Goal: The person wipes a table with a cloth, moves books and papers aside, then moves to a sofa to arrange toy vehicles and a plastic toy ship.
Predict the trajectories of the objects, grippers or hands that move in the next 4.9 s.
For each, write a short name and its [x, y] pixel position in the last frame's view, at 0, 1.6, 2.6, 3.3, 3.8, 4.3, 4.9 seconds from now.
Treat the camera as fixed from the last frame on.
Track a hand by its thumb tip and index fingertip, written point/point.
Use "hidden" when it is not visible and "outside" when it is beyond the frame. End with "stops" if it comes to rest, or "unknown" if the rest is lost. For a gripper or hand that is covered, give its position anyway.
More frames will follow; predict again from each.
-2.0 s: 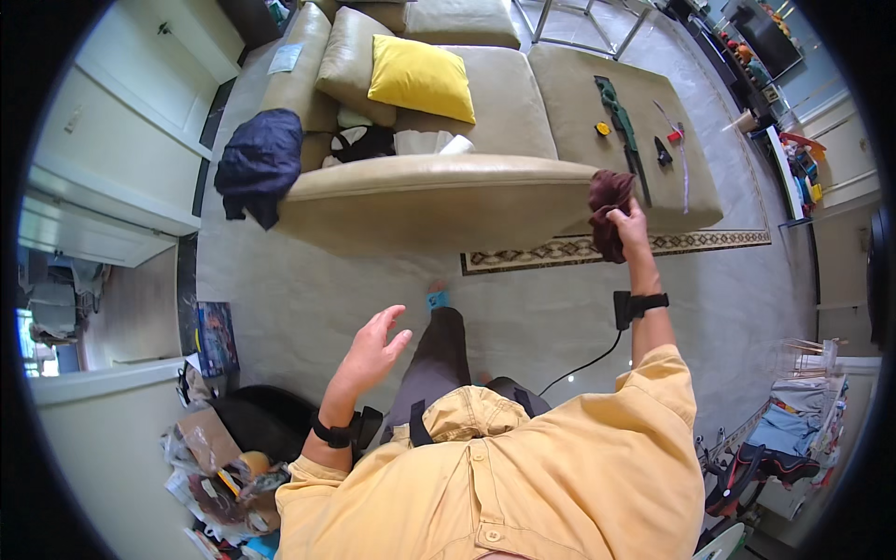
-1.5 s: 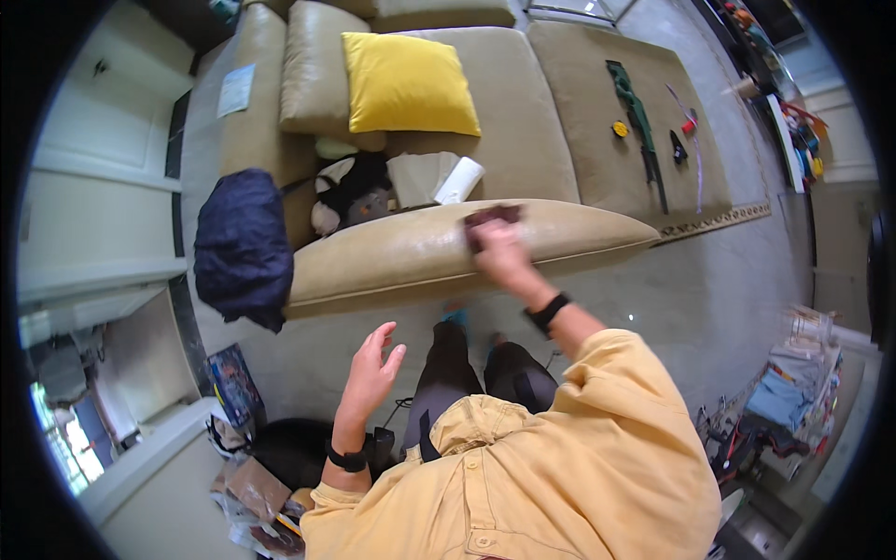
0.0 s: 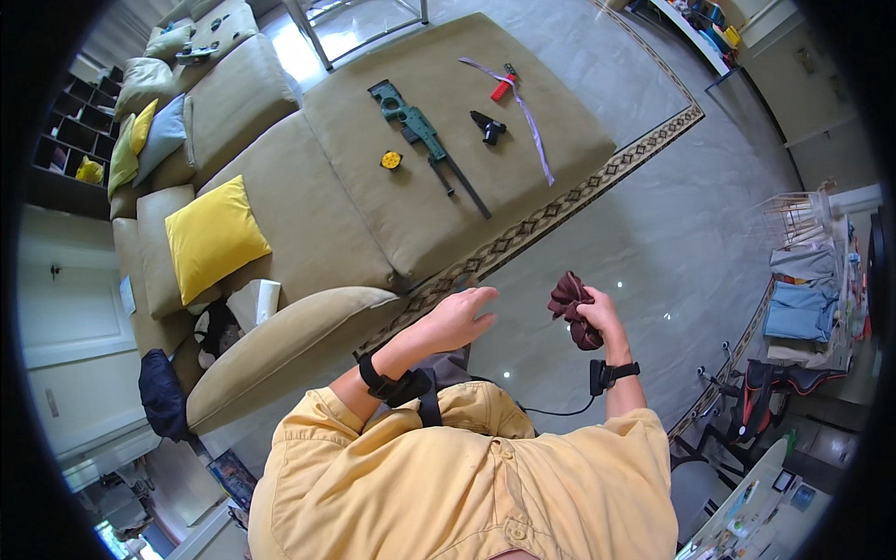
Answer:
maroon cloth: [574, 308] [661, 203] [618, 136] [624, 138] [637, 148] stops
purple ribbon: [524, 112] [527, 84] [466, 76] [421, 139] [398, 154] stops
black toy pistol: [489, 127] [489, 127] [489, 127] [489, 127] [489, 127] [474, 134] [452, 139]
left hand: [494, 319]/[495, 292] [533, 101]/[537, 103] [443, 57]/[460, 51] [416, 110]/[409, 107] [433, 125]/[408, 117] [483, 144]/[469, 132] [492, 105]/[488, 102]
right hand: [575, 309]/[574, 290] [667, 200]/[657, 194] [629, 130]/[611, 126] [636, 133]/[619, 130] [649, 144]/[634, 139] [646, 146]/[635, 142] [644, 152]/[633, 148]

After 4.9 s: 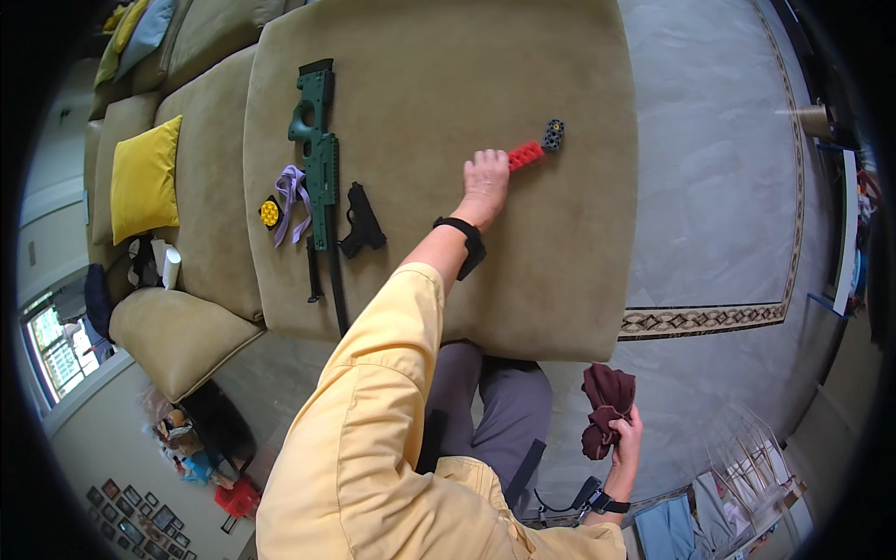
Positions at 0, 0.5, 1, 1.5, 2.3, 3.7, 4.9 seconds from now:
maroon cloth: [606, 406] [599, 398] [600, 399] [619, 425] [749, 445] hidden hidden
long red toy brick: [515, 158] [359, 156] stops
small gray toy block: [553, 134] [553, 134] [440, 140] [376, 161] stops
left hand: [495, 168]/[494, 159] [479, 143]/[483, 107] [446, 165]/[454, 143] [427, 200]/[438, 175] [678, 371]/[681, 352] outside unknown
right hand: [613, 424]/[618, 395] [608, 416]/[613, 388] [606, 414]/[612, 389] [626, 444]/[637, 415] [758, 445]/[762, 430] unknown

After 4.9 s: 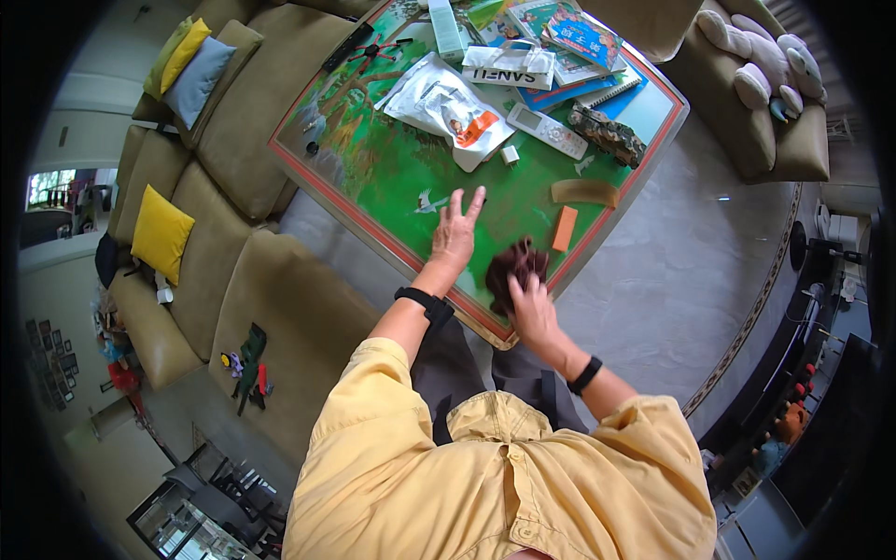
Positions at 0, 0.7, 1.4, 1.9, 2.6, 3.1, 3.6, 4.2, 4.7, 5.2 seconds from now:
maroon cloth: [515, 274] [441, 190] [529, 277] [384, 171] [355, 168] [343, 104] [357, 142] [404, 181] [523, 277] [460, 230]
small black toy part: hidden [340, 185] hidden hidden hidden hidden hidden hidden hidden [415, 199]
small black round cap: [422, 399] [422, 399] [297, 132] hidden hidden hidden [249, 108] [329, 119] hidden hidden
left hand: [463, 226]/[478, 189] [372, 204]/[371, 194] [328, 150]/[310, 140] [314, 131]/[310, 137] [341, 150]/[336, 147] [294, 138]/[293, 138] [274, 123]/[268, 127] [351, 137]/[347, 136] [429, 191]/[424, 180] [415, 198]/[419, 161]
right hand: [512, 309]/[512, 273] [420, 204]/[443, 178] [510, 285]/[536, 262] [369, 194]/[381, 165] [347, 202]/[348, 163] [331, 133]/[338, 102] [348, 168]/[351, 143] [391, 215]/[401, 191] [493, 293]/[520, 272] [560, 242]/[575, 235]

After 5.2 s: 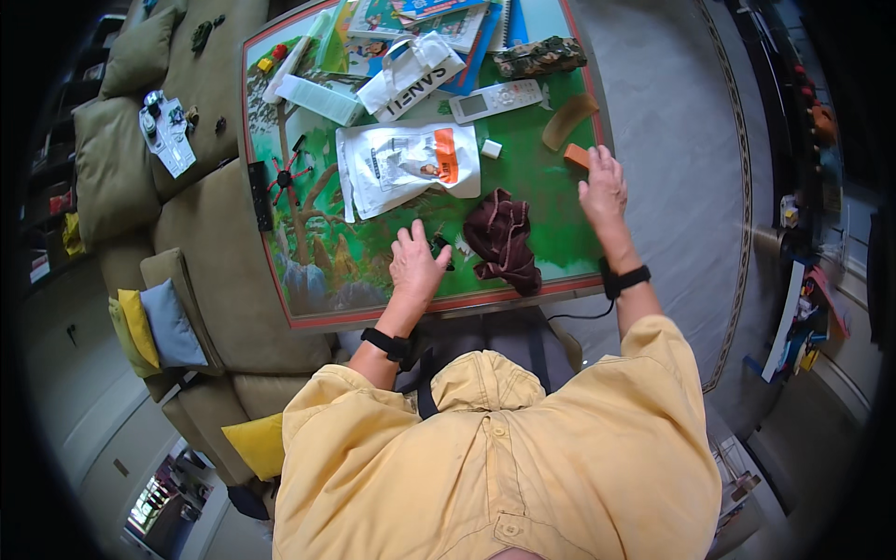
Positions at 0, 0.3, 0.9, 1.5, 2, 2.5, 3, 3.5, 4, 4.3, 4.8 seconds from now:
maroon cloth: [503, 239] [503, 239] [498, 226] [503, 222] [508, 225] [508, 225] [508, 225] [505, 210] [574, 146] [504, 137] [350, 179]
orange rectangular block: [580, 157] [535, 196] [458, 258] stops
white and orange pouch: [409, 165] [409, 165] [409, 168] [359, 261] stops
small white charger cube: [491, 148] [491, 148] [491, 148] [491, 148] [534, 174] [551, 222] stops
brown comb: [568, 120] [568, 120] [568, 120] [568, 120] [568, 120] [569, 123] [588, 193] [569, 248] stops
white remote control: [496, 101] [496, 101] [496, 101] [496, 101] [496, 101] [498, 101] [497, 111] [459, 260] [505, 237] stops
left hand: [447, 251]/[419, 222] [444, 248]/[433, 219] [394, 186]/[404, 159] [350, 287]/[355, 264] [389, 272]/[387, 245] [499, 133]/[498, 99] [497, 137]/[478, 113] [476, 270]/[443, 259] [522, 253]/[492, 238] [416, 220]/[393, 214] [308, 192]/[287, 166]
right hand: [580, 177]/[586, 162] [534, 211]/[550, 202] [480, 244]/[489, 242] [509, 221]/[506, 190] [536, 181]/[539, 168] [552, 137]/[579, 137] [581, 219]/[602, 200] [505, 258]/[502, 211] [572, 156]/[582, 126] [521, 162]/[507, 126] [382, 183]/[359, 171]

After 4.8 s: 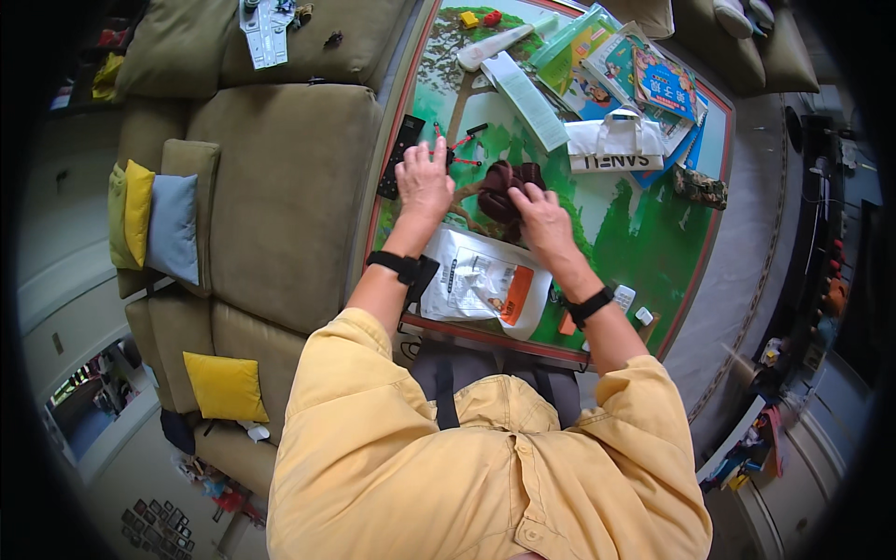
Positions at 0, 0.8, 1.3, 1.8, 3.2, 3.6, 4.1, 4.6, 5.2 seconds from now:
maroon cloth: [508, 195] [453, 147] [410, 148] [544, 195] [644, 242] [675, 238] [676, 327] [694, 309] [695, 267]
red and black toy drone: [448, 154] [404, 148] [359, 217] [403, 248] [395, 250] stops
black remote control: [400, 155] [408, 146] [360, 212] [407, 241] [407, 247] [413, 268] stops
left hand: [445, 177]/[440, 138] [417, 159]/[394, 136] [379, 228]/[352, 214] [413, 263]/[388, 231] [385, 278]/[362, 251] [412, 314]/[395, 290] [573, 355]/[585, 337] [625, 366]/[634, 350] [669, 346]/[671, 335]
right hand: [532, 214]/[516, 190] [481, 175]/[466, 151] [435, 171]/[422, 155] [575, 225]/[561, 197] [616, 249]/[610, 226] [658, 240]/[657, 218] [642, 330]/[664, 316] [661, 306]/[674, 286] [644, 255]/[650, 229]

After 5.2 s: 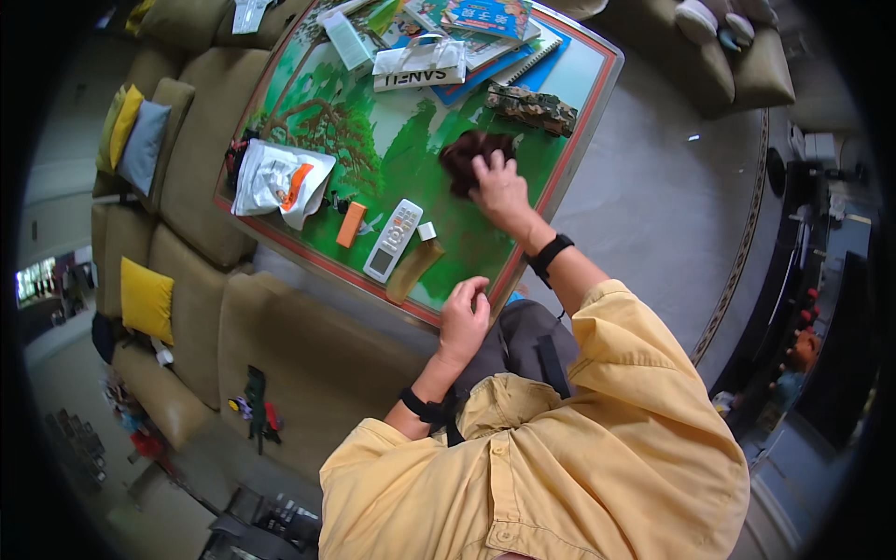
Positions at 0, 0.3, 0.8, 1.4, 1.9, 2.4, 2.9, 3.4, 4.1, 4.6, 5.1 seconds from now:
maroon cloth: [475, 161] [514, 212] [546, 197] [486, 224] [571, 98] [525, 147] [425, 147] stops
camouflage toy vehicle: [532, 109] [532, 109] [532, 109] [526, 106] [506, 181] [460, 277] [454, 272] stops
white SANFU bag: [419, 64] [419, 64] [419, 64] [419, 64] [419, 64] [419, 64] [414, 64] [402, 124] [378, 241] stops
stack of colorful books: [476, 28] [476, 28] [476, 28] [476, 28] [476, 28] [476, 28] [476, 28] [476, 28] [468, 33] [461, 44] [468, 47]
left hand: [481, 295]/[484, 281] [471, 270]/[470, 258] [487, 220]/[483, 208] [547, 101]/[478, 105] [504, 186]/[456, 214] [447, 278]/[440, 323] [431, 306]/[405, 345] [419, 142]/[430, 137] [387, 250]/[388, 265] [421, 60]/[400, 90] [435, 58]/[428, 71]
right hand: [475, 192]/[479, 162] [534, 234]/[521, 210] [552, 184]/[537, 199] [514, 244]/[480, 240] [591, 111]/[571, 108] [554, 154]/[521, 152] [450, 121]/[421, 103] [467, 129]/[427, 123] [506, 23]/[527, 16] [496, 32]/[513, 22] [504, 28]/[521, 35]

